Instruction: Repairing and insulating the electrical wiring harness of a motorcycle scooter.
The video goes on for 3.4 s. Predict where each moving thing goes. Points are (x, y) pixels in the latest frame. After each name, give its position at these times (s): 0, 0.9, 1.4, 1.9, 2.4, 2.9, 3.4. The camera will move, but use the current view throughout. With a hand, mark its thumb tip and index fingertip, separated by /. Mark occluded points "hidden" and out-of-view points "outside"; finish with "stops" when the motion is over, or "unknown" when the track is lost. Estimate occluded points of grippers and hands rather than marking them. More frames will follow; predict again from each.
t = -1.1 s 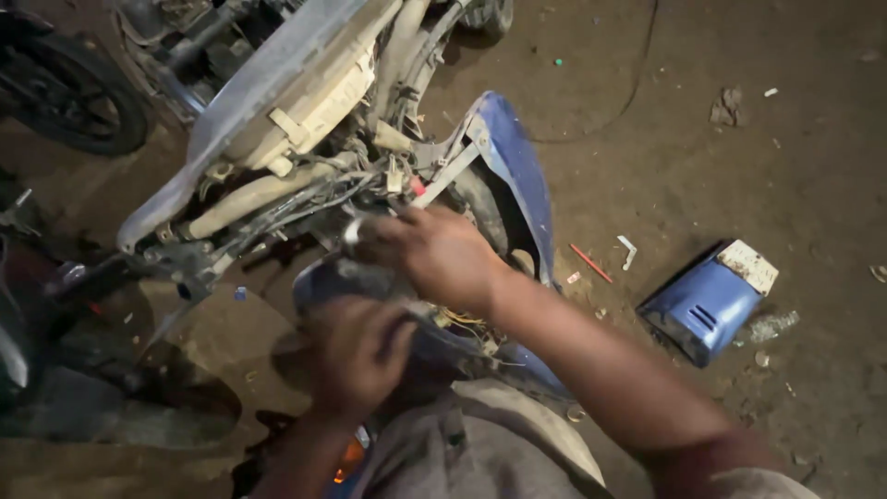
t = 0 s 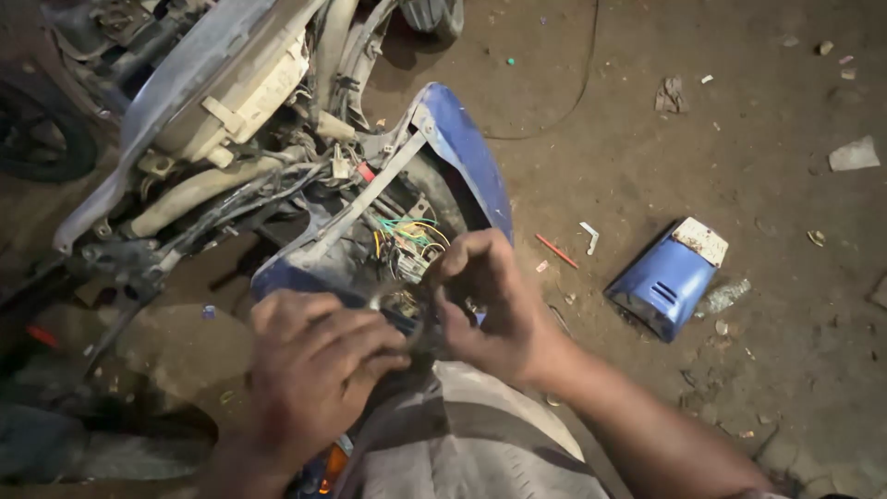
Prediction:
roll of black electrical tape: (399, 313) (350, 325) (318, 257) (298, 216) (301, 204) (300, 199) (298, 192)
strip of black electrical tape: hidden hidden hidden hidden (495, 274) (503, 285) (509, 295)
left hand: (403, 359)/(388, 333) (403, 391)/(352, 371) unknown
right hand: (440, 312)/(451, 269) (522, 363)/(557, 306) unknown

